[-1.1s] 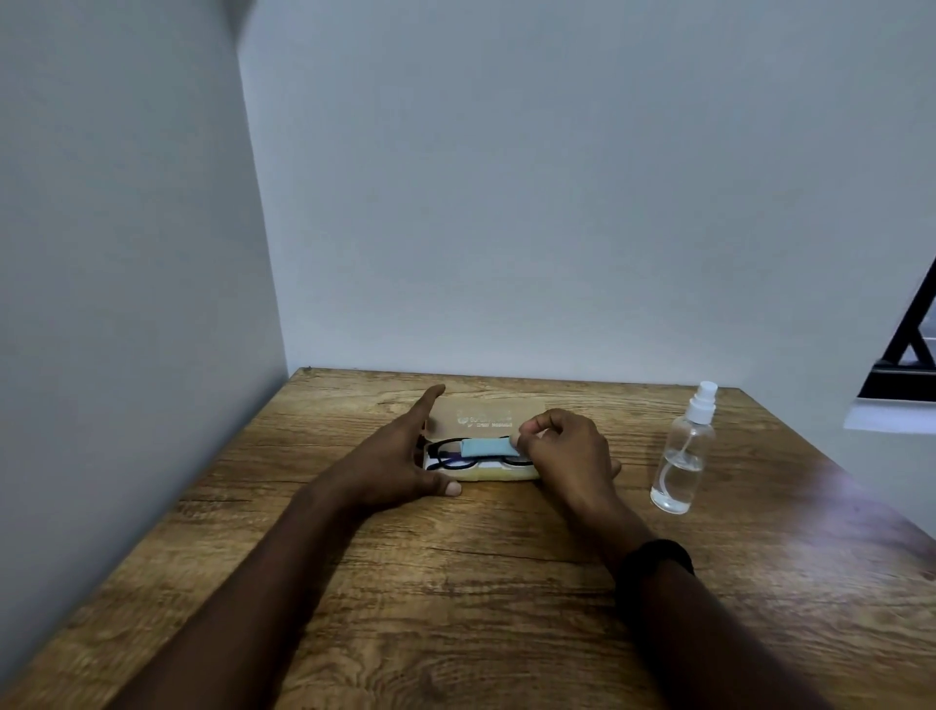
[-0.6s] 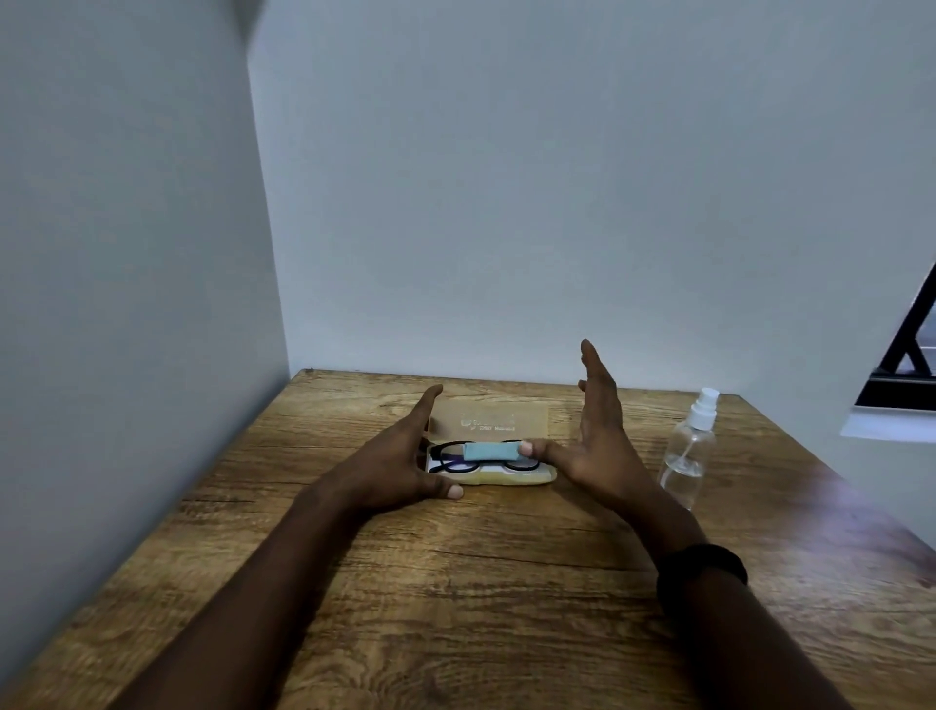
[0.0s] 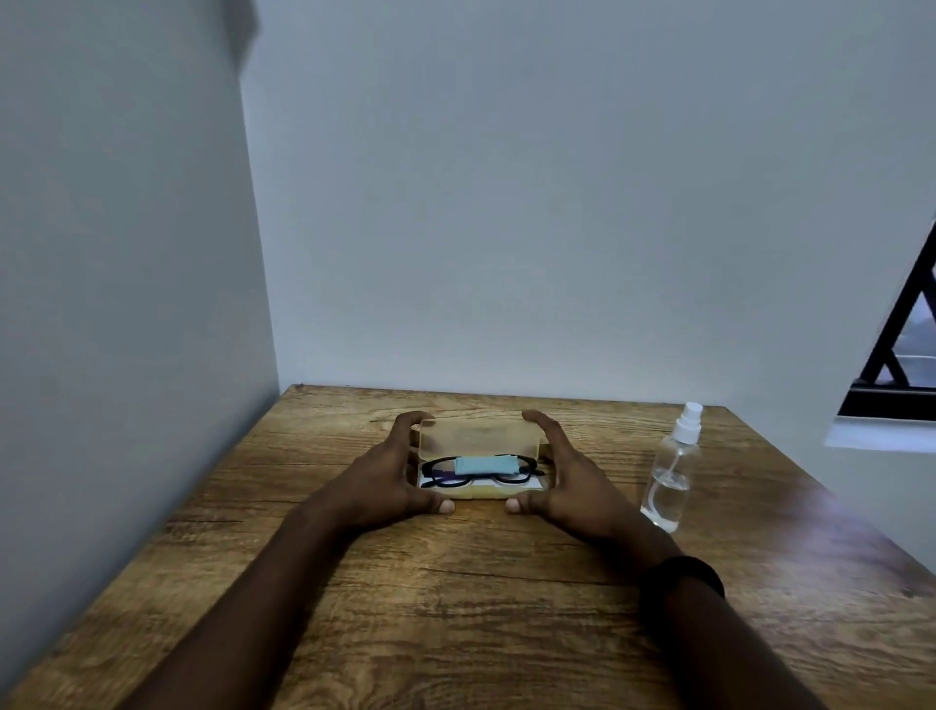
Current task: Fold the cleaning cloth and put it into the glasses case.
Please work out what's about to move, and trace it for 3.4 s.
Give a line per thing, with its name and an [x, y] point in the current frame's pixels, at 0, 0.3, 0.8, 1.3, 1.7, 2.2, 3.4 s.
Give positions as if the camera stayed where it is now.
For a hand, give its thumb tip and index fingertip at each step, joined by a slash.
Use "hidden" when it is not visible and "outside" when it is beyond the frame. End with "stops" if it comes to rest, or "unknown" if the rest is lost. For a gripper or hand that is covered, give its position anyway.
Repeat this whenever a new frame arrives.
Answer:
clear spray bottle: [671, 471] [671, 471] [671, 471] [671, 471] [671, 471] [671, 471] [589, 447]
left hand: [455, 508]/[437, 418] [448, 490]/[457, 444] [446, 487]/[457, 441] [448, 486]/[459, 442] [465, 491]/[467, 445] [463, 490]/[468, 446] [472, 496]/[477, 449]
right hand: [498, 503]/[521, 408] [510, 480]/[524, 453] [510, 485]/[527, 458] [511, 485]/[528, 459] [508, 490]/[521, 451] [631, 431]/[765, 394] [569, 455]/[590, 408]

